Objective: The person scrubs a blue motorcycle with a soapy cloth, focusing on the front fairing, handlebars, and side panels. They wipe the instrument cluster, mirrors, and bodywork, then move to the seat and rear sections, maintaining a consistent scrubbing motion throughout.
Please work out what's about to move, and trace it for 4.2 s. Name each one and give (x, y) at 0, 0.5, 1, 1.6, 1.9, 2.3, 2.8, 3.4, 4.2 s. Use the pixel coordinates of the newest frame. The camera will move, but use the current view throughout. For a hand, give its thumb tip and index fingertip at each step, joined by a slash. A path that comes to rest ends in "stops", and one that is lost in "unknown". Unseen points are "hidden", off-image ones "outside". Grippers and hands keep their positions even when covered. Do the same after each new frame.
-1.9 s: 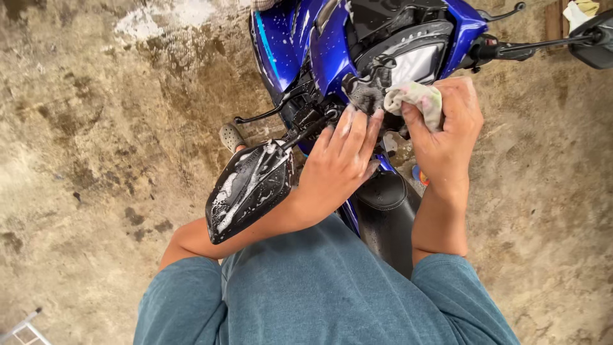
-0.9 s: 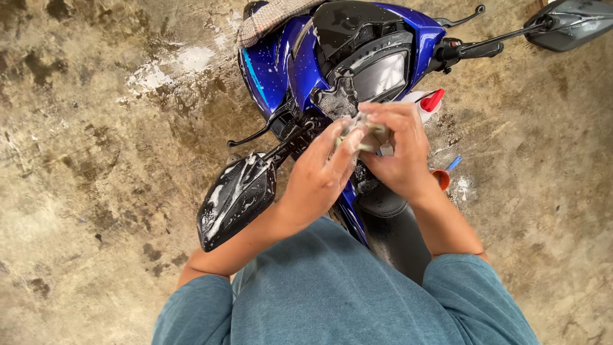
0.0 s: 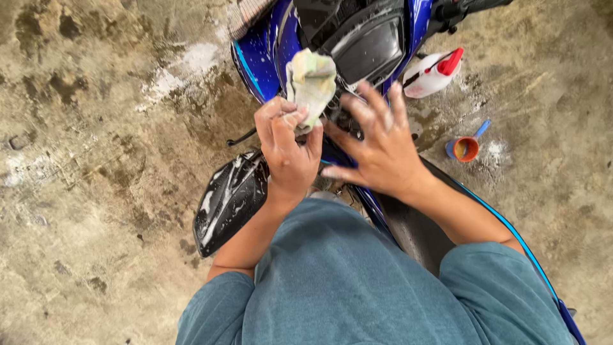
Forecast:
pale soapy cloth: (310, 84) (340, 101) (388, 95) (319, 91) (319, 87) (323, 103) (347, 85) (368, 69) (346, 129)
left hand: (319, 116)/(301, 111) (343, 135)/(322, 129) (367, 158)/(357, 125) (338, 148)/(321, 116) (344, 154)/(329, 123) (338, 150)/(319, 123) (319, 182)/(307, 156) (332, 116)/(334, 88) (312, 135)/(317, 108)
right hand: (321, 172)/(324, 124) (365, 138)/(368, 102) (387, 103)/(398, 66) (351, 109)/(330, 92) (350, 107)/(330, 88) (349, 131)/(334, 108) (354, 107)/(361, 93) (378, 67)/(354, 56) (355, 133)/(348, 112)

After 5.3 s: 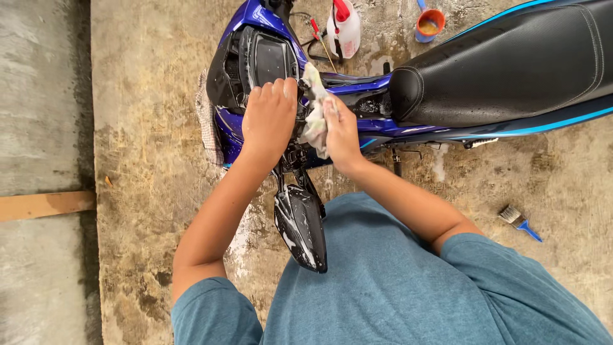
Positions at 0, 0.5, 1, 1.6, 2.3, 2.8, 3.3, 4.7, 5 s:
pale soapy cloth: (315, 110) (311, 92) (312, 93) (327, 112) (329, 140) (310, 173) (324, 173) (310, 111) (305, 111)
left hand: (285, 102)/(284, 95) (292, 116)/(290, 94) (290, 95)/(289, 89) (289, 111)/(283, 88) (240, 239)/(216, 223) (340, 201)/(314, 181) (322, 177)/(314, 172) (295, 121)/(293, 117) (292, 114)/(277, 112)
right hand: (327, 100)/(313, 95) (317, 83)/(304, 77) (323, 92)/(312, 82) (337, 105)/(329, 95) (333, 157)/(328, 121) (334, 182)/(322, 169) (346, 184)/(328, 150) (319, 93)/(313, 80) (320, 103)/(304, 78)

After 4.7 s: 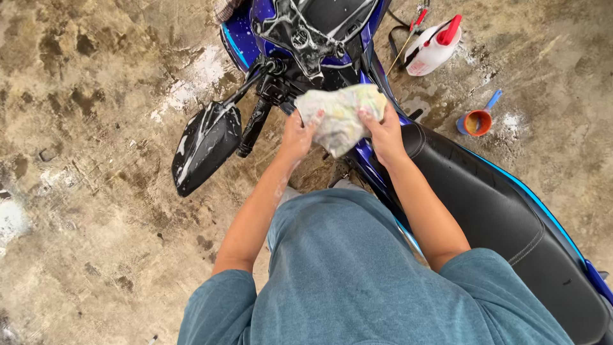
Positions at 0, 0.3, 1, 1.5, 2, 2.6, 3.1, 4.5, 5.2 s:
pale soapy cloth: (340, 115) (336, 113) (347, 125) (325, 131) (329, 90) (291, 102) (300, 82) hidden (340, 67)
left hand: (322, 111)/(324, 105) (323, 106)/(315, 91) (331, 129)/(329, 100) (331, 126)/(338, 113) (299, 120)/(295, 108) (274, 113)/(271, 106) (264, 97)/(255, 89) (270, 96)/(226, 79) (280, 112)/(236, 88)
right hand: (360, 110)/(367, 95) (353, 119)/(362, 88) (364, 132)/(363, 108) (329, 131)/(333, 104) (347, 81)/(338, 77) (312, 65)/(301, 62) (304, 75)/(292, 74) (308, 85)/(302, 80) (318, 90)/(329, 76)

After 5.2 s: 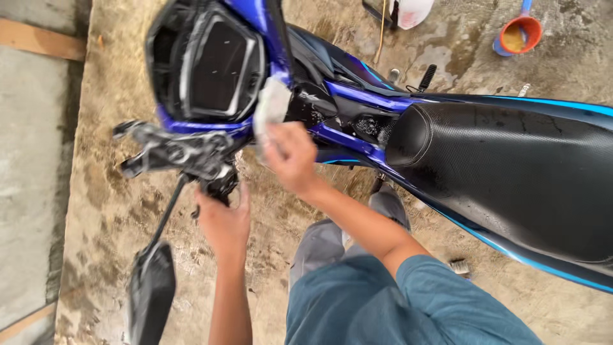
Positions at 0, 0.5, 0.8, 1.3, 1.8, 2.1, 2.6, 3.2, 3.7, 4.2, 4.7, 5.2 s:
pale soapy cloth: (273, 110) (258, 72) (264, 61) (284, 28) (291, 63) outside (272, 17) (299, 41) (301, 39) (303, 75) (277, 63) (272, 53)
left hand: (246, 183)/(197, 185) (243, 165)/(208, 175) (231, 160)/(194, 171) (288, 149)/(267, 149) (298, 110)/(275, 100) (294, 107)/(276, 102) (296, 113)/(274, 107) (293, 117)/(270, 115) (298, 116)/(280, 106) (295, 120)/(281, 106) (287, 126)/(273, 117) (288, 127)/(266, 118)
right hand: (266, 143)/(267, 126) (269, 114)/(272, 87) (265, 107)/(258, 87) (281, 67)/(277, 31) (290, 73)/(280, 45) (284, 38)/(270, 3) (280, 58)/(268, 26) (299, 46)/(294, 28) (299, 51)/(296, 32) (303, 88)/(295, 65) (280, 95)/(274, 65) (274, 90)/(266, 63)

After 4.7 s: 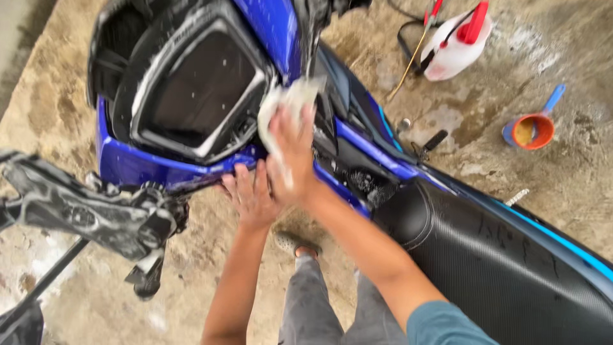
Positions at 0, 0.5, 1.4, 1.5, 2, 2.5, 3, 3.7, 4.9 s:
pale soapy cloth: (286, 115) (286, 96) (282, 125) (290, 141) (287, 177) (283, 189) (254, 209) (234, 215) (249, 268)
left hand: (278, 178)/(263, 164) (278, 180)/(253, 163) (293, 189)/(248, 166) (295, 189)/(256, 164) (282, 190)/(279, 166) (279, 205)/(264, 188) (249, 222)/(254, 202) (211, 224)/(224, 217) (236, 269)/(223, 263)
right hand: (275, 156)/(281, 117) (272, 142)/(273, 107) (281, 143)/(291, 112) (287, 150)/(298, 122) (296, 183)/(294, 155) (294, 193)/(299, 178) (266, 220)/(267, 201) (258, 215)/(263, 212) (249, 278)/(254, 257)

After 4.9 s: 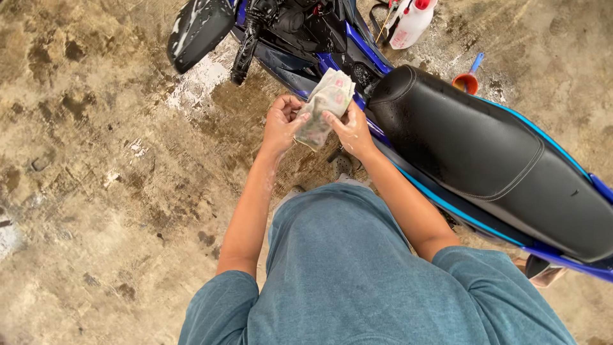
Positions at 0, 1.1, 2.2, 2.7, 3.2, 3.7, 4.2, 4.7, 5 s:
pale soapy cloth: (324, 108) (304, 144) (372, 56) (365, 35) outside outside outside outside outside
left hand: (309, 115)/(301, 106) (291, 128)/(289, 123) (369, 64)/(362, 64) (378, 56)/(373, 61) (327, 52)/(322, 41) (292, 50)/(294, 42) (307, 21)/(304, 15) (336, 3)/outside (332, 3)/outside
right hand: (325, 114)/(329, 98) (310, 149)/(311, 139) (379, 66)/(401, 38) (369, 73)/(374, 38) outside outside outside outside outside

